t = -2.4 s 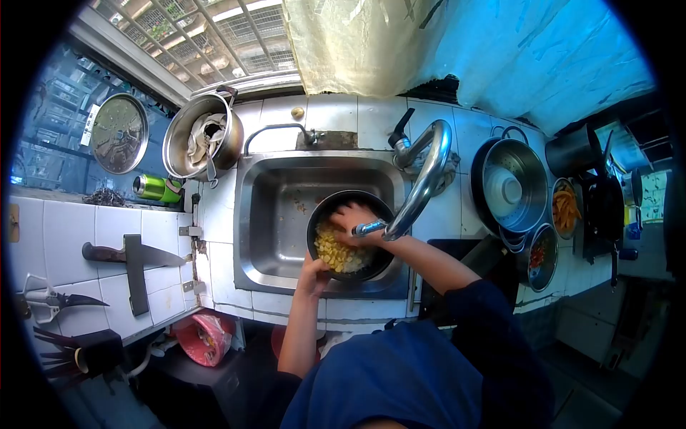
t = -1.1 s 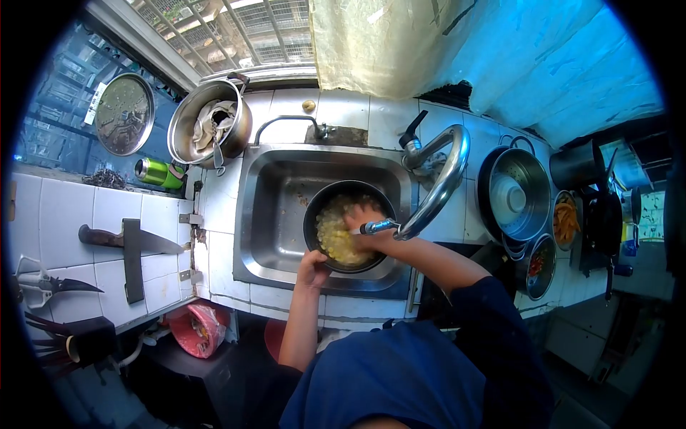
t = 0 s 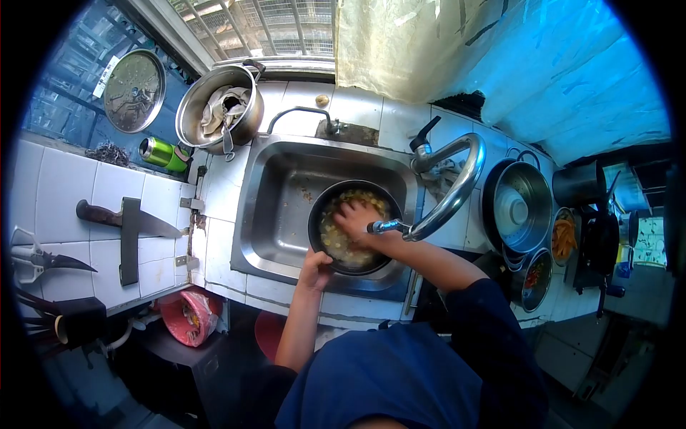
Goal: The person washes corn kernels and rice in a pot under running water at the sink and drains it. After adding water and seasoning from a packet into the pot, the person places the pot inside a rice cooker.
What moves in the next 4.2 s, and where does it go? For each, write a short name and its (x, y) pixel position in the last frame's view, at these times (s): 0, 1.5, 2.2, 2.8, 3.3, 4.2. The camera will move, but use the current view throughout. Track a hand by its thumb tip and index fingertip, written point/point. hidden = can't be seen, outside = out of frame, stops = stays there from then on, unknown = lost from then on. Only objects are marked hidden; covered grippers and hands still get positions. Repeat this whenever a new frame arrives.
dark inner pot with corn and rice: (355, 227) (362, 227) (356, 224) (350, 232) (339, 248) (338, 263)
large chrome faucet spout: (459, 189) (459, 189) (459, 189) (459, 189) (456, 186) (427, 171)
left hand: (327, 258)/(334, 235) (333, 258)/(335, 233) (331, 253)/(335, 232) (326, 264)/(323, 236) (319, 277)/(313, 248) (317, 288)/(312, 264)
right hand: (355, 242)/(339, 222) (354, 255)/(348, 253) (372, 196)/(373, 191) (418, 138)/(424, 132) (387, 218)/(391, 217) (400, 254)/(402, 252)

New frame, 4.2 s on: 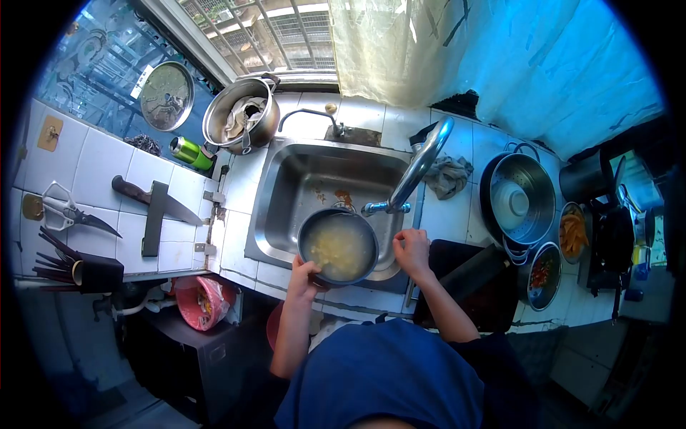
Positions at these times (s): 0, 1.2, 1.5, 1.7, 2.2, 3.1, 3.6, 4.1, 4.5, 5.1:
left hand: (316, 268)/(314, 247) (319, 262)/(312, 243) (320, 259)/(315, 241) (318, 256)/(312, 241) (319, 257)/(312, 237) (313, 258)/(308, 237) (309, 260)/(305, 239) (315, 258)/(308, 239) stops
right hand: (397, 241)/(398, 239) (366, 220)/(360, 218) (363, 213)/(358, 209) (365, 209)/(359, 205) (367, 207)/(360, 205) (374, 201)/(361, 202) (377, 198)/(369, 201) (362, 205)/(363, 206) (362, 204)/(361, 207) (367, 208)/(360, 211)

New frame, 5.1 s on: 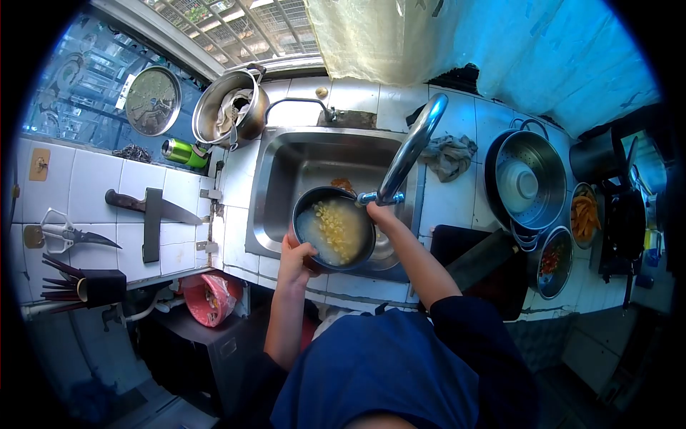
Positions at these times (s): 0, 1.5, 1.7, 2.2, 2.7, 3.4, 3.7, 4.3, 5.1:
left hand: (310, 248)/(303, 233) (312, 250)/(298, 225) (311, 247)/(301, 227) (311, 245)/(299, 225) (316, 245)/(302, 224) (319, 243)/(291, 223) (321, 242)/(292, 224) (322, 236)/(298, 220) (323, 234)/(290, 219)

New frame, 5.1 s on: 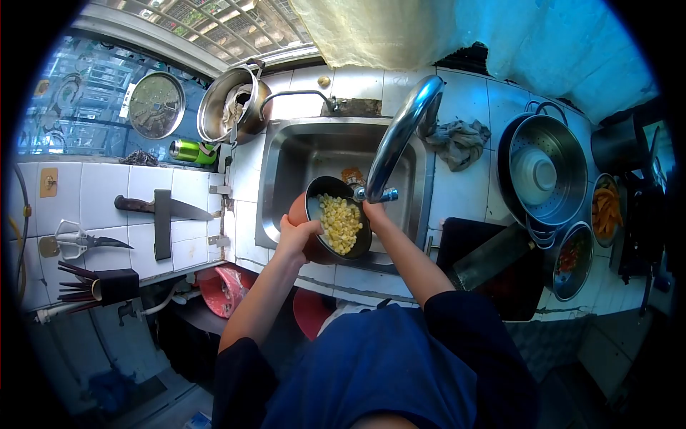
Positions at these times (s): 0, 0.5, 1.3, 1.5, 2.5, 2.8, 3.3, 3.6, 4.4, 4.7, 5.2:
dark inner pot with corn and rice: (334, 220) (333, 218) (337, 216) (345, 212) (308, 173) (280, 155) (278, 152) (271, 152) (274, 159) (273, 162) (277, 152)
left hand: (321, 230)/(291, 214) (321, 227)/(290, 210) (310, 235)/(308, 211) (316, 239)/(317, 212) (297, 208)/(298, 190) (273, 189)/(272, 170) (268, 181)/(277, 169) (260, 178)/(273, 167) (263, 190)/(265, 175) (263, 190)/(262, 177) (266, 182)/(262, 168)
right hand: (362, 188)/(361, 190) (359, 187)/(360, 190) (365, 185)/(362, 189) (376, 171)/(373, 175) (331, 113)/(345, 107) (336, 108)/(356, 106) (340, 104)/(339, 97) (344, 136)/(343, 124) (325, 197)/(327, 190) (303, 192)/(303, 184) (273, 157)/(276, 144)

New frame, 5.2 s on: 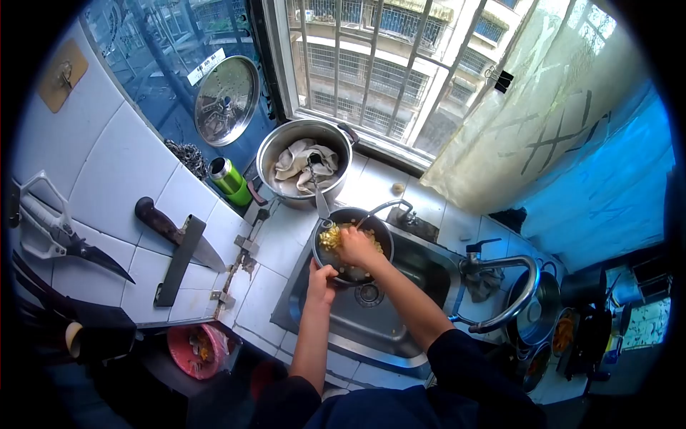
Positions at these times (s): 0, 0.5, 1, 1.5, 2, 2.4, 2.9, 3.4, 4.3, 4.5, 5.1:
dark inner pot with corn and rice: (353, 246) (356, 238) (351, 235) (347, 233) (350, 232) (353, 233) (354, 231) (354, 232) (357, 233) (365, 233) (365, 241)
left hand: (332, 272)/(325, 252) (332, 264)/(331, 240) (327, 260)/(325, 235) (325, 258)/(322, 235) (328, 260)/(328, 238) (328, 258)/(328, 235) (328, 257)/(333, 238) (327, 253)/(336, 240) (336, 262)/(335, 243) (344, 262)/(341, 243) (342, 265)/(351, 258)
right hand: (339, 245)/(346, 233) (342, 239)/(342, 223) (348, 262)/(348, 260) (347, 245)/(353, 227) (352, 244)/(349, 226) (349, 241)/(342, 225) (359, 241)/(351, 225) (361, 250)/(356, 237) (363, 251)/(361, 235) (350, 263)/(342, 254) (343, 251)/(337, 240)

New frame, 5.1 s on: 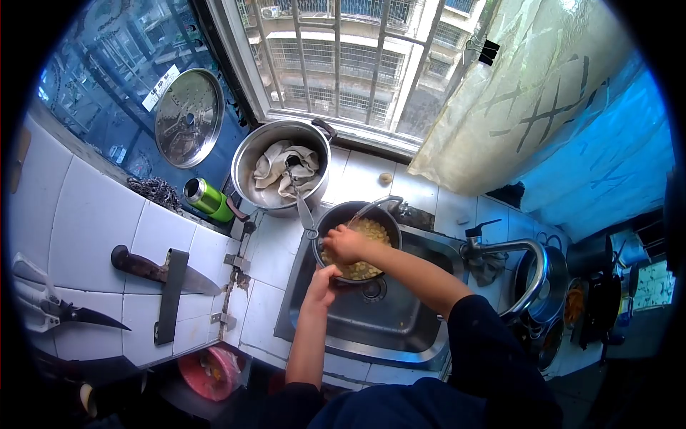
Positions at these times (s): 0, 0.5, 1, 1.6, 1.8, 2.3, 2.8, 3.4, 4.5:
dark inner pot with corn and rice: (357, 242) (341, 235) (335, 238) (335, 246) (335, 245) (333, 250) (325, 280) (348, 320) (376, 324)
left hand: (337, 271)/(345, 261) (328, 269)/(315, 246) (325, 272)/(312, 251) (327, 276)/(307, 256) (327, 275)/(307, 256) (324, 280)/(302, 263) (312, 319)/(317, 298) (336, 353)/(325, 330) (372, 349)/(354, 330)
right hand: (335, 256)/(328, 244) (353, 261)/(341, 261) (331, 236)/(331, 229) (337, 233)/(343, 233) (342, 249)/(346, 246) (401, 215)/(412, 203) (404, 208)/(421, 209) (387, 232)/(396, 230) (400, 290)/(395, 298)

